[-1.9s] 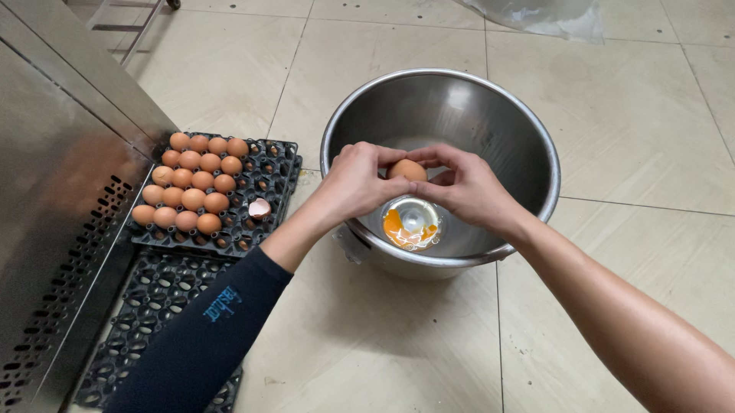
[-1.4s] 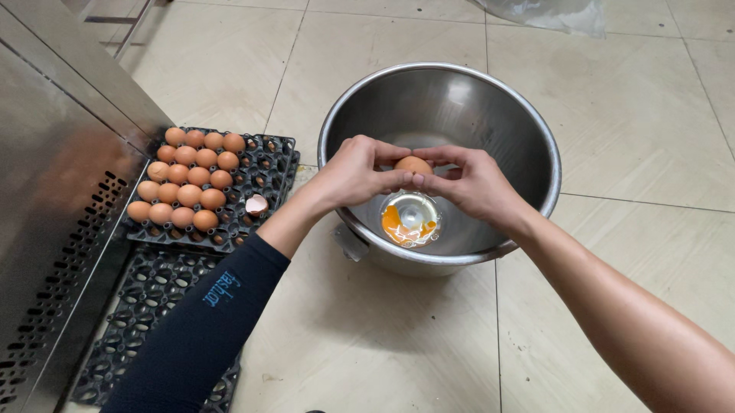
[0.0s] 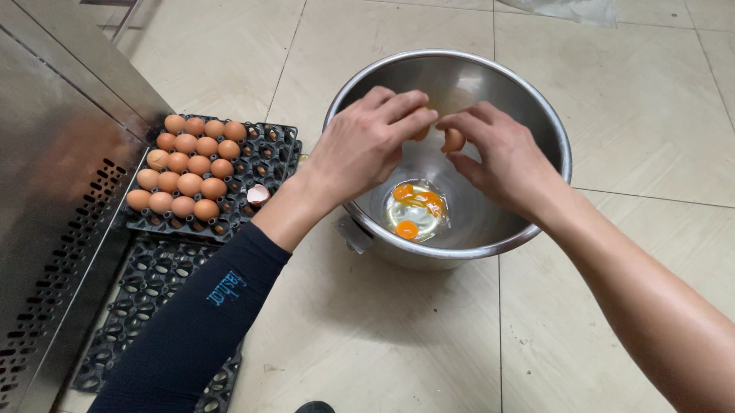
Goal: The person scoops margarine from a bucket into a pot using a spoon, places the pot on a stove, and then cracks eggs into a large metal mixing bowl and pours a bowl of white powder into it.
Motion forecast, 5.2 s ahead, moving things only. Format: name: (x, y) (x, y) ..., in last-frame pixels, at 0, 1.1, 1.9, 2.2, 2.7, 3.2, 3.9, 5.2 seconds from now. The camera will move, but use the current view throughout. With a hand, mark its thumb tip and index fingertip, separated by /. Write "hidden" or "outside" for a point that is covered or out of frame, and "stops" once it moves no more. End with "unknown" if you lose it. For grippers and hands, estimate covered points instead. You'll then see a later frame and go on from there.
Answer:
brown egg: (436, 135) (387, 140) (252, 167) (256, 191) stops
brown egg: (207, 210) (207, 210) (207, 210) (207, 210) (229, 190) (250, 170) (414, 217) (415, 184)
left hand: (392, 145)/(429, 113) (393, 162)/(393, 117) (286, 180)/(273, 177) (236, 169)/(230, 166) (251, 193)/(232, 185) (264, 176)/(258, 154) (393, 246)/(427, 213) (410, 168)/(426, 171)
right hand: (454, 160)/(443, 125) (428, 159)/(414, 117) (318, 151)/(310, 135) (305, 155)/(297, 141) (301, 150)/(294, 140) (361, 141)/(355, 130) (420, 252)/(412, 239) (421, 195)/(407, 157)

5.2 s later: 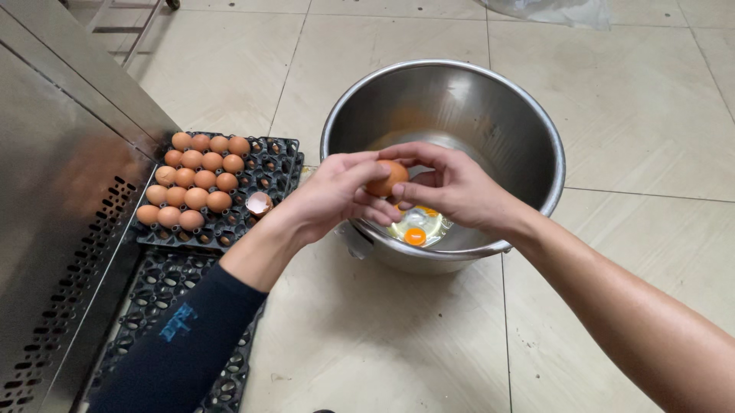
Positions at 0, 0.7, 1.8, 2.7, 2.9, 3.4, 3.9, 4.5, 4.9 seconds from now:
brown egg: (387, 178) (408, 169) (398, 162) (399, 153) (393, 144) (284, 114) (248, 176) (257, 198) (257, 198)
brown egg: (219, 201) (219, 201) (219, 201) (219, 201) (219, 201) (219, 201) (219, 201) (230, 176) (237, 159)
left hand: (388, 166)/(406, 169) (413, 178)/(405, 148) (385, 170)/(399, 152) (394, 169)/(401, 136) (393, 163)/(396, 121) (310, 134)/(306, 105) (257, 179)/(247, 167) (233, 187)/(238, 161) (255, 169)/(243, 140)
right hand: (400, 190)/(386, 156) (413, 180)/(416, 157) (432, 176)/(414, 151) (421, 163)/(411, 141) (417, 149)/(407, 134) (340, 133)/(338, 125) (316, 135)/(316, 135) (311, 127)/(311, 132) (353, 134)/(352, 140)

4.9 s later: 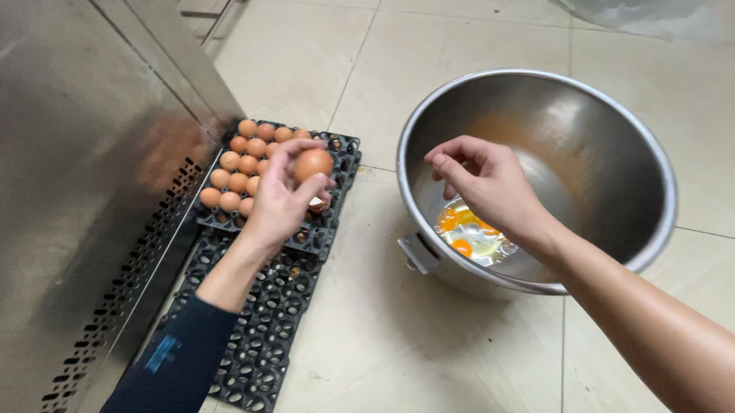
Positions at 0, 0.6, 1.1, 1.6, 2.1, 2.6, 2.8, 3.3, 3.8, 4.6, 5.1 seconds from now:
brown egg: (312, 165) (528, 277) (559, 275) (515, 239) (537, 231) (523, 224) (520, 221) (531, 224) (563, 200) (532, 208) (536, 208)
left hand: (325, 176)/(317, 145) (452, 281)/(495, 249) (462, 281)/(507, 248) (461, 206)/(466, 183) (480, 214)/(475, 182) (486, 216)/(474, 184) (487, 215)/(477, 183) (475, 218)/(488, 188) (477, 196)/(526, 167) (463, 203)/(495, 170) (496, 208)/(510, 167)
right hand: (438, 159)/(430, 163) (474, 263)/(458, 262) (475, 276)/(459, 275) (491, 230)/(473, 187) (493, 222)/(484, 185) (489, 218)/(485, 186) (490, 218)/(491, 185) (512, 222)/(503, 190) (540, 205)/(523, 174) (540, 211)/(528, 174) (516, 204)/(493, 170)

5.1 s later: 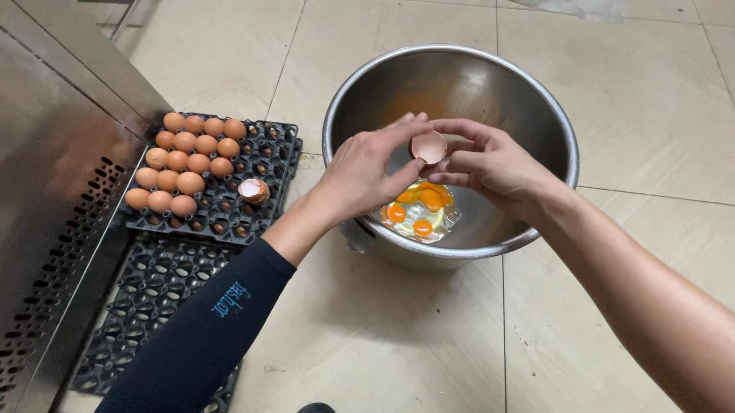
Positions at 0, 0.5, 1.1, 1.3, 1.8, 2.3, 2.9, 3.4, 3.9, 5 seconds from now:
brown egg: (428, 147) (250, 130) (272, 169) (273, 186) stops
brown egg: (222, 166) (222, 166) (222, 166) (222, 166) (222, 94) (334, 151) (446, 206) (454, 190) (470, 209) (465, 182)
left hand: (423, 163)/(432, 122) (268, 139)/(256, 122) (281, 172)/(279, 165) (253, 147)/(247, 145) (272, 148)/(255, 128) (345, 171)/(355, 138) (408, 235)/(438, 206) (408, 227)/(440, 196) (410, 232)/(437, 202) (445, 179)/(436, 151)
right hand: (446, 160)/(427, 131) (411, 142)/(397, 107) (364, 123)/(355, 103) (356, 117)/(348, 101) (359, 110)/(349, 99) (421, 146)/(411, 136) (424, 200)/(412, 199) (419, 226)/(409, 228) (432, 197)/(419, 200) (446, 183)/(441, 152)

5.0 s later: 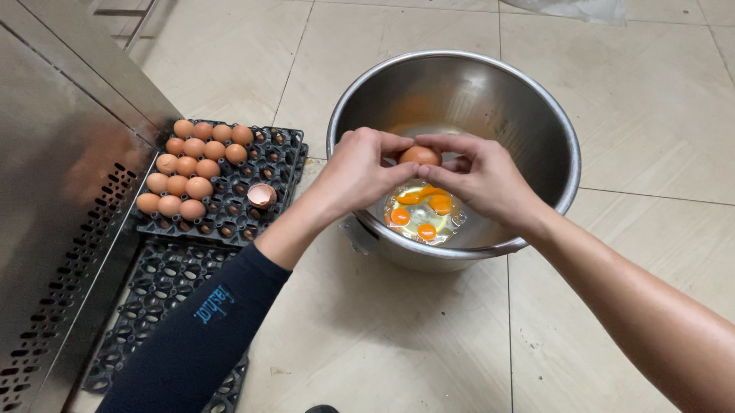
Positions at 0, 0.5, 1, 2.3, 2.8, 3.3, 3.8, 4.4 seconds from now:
brown egg: (419, 158) (417, 158) (419, 150) (357, 114) (191, 112) (245, 235) stops
brown egg: (235, 154) (235, 154) (235, 154) (235, 154) (235, 154) (234, 128) (233, 101) (335, 208)
left hand: (421, 169)/(413, 144) (420, 168)/(418, 146) (395, 159)/(415, 133) (376, 136)/(371, 98) (265, 168)/(259, 149) (244, 131)/(250, 125) (256, 116)/(243, 93) (352, 226)/(365, 182)
right hand: (422, 173)/(417, 145) (422, 169)/(423, 139) (447, 169)/(427, 140) (408, 148)/(397, 110) (323, 118)/(315, 110) (303, 82)/(297, 83) (326, 93)/(320, 97) (408, 178)/(398, 175)

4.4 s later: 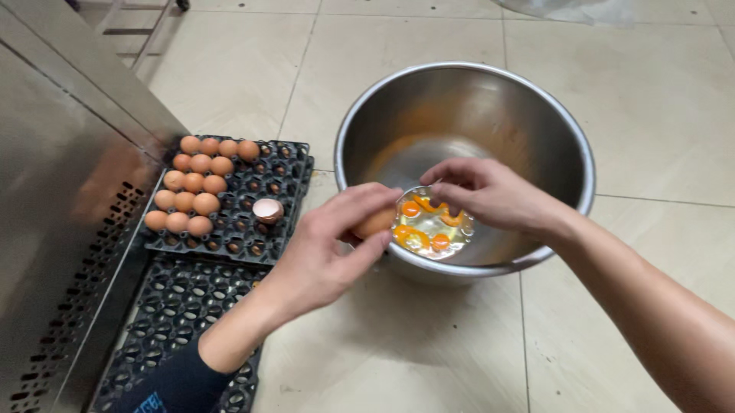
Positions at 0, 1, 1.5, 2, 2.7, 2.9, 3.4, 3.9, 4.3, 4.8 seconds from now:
brown egg: (374, 220) (426, 237) (448, 217) (469, 207) (458, 195) (453, 193) (442, 187) (449, 193) (449, 179) (432, 191)
left hand: (385, 238)/(398, 195) (401, 263)/(428, 229) (420, 190)/(431, 186) (443, 203)/(439, 175) (441, 194)/(430, 170) (435, 194)/(425, 169) (425, 187)/(416, 162) (414, 190)/(431, 157) (411, 179)/(443, 146) (415, 202)/(431, 153)
right hand: (434, 191)/(423, 188) (437, 271)/(418, 257) (438, 215)/(420, 185) (450, 206)/(442, 179) (446, 195)/(451, 173) (442, 194)/(447, 172) (436, 189)/(439, 165) (455, 204)/(448, 177) (465, 189)/(456, 163) (466, 189)/(462, 162)

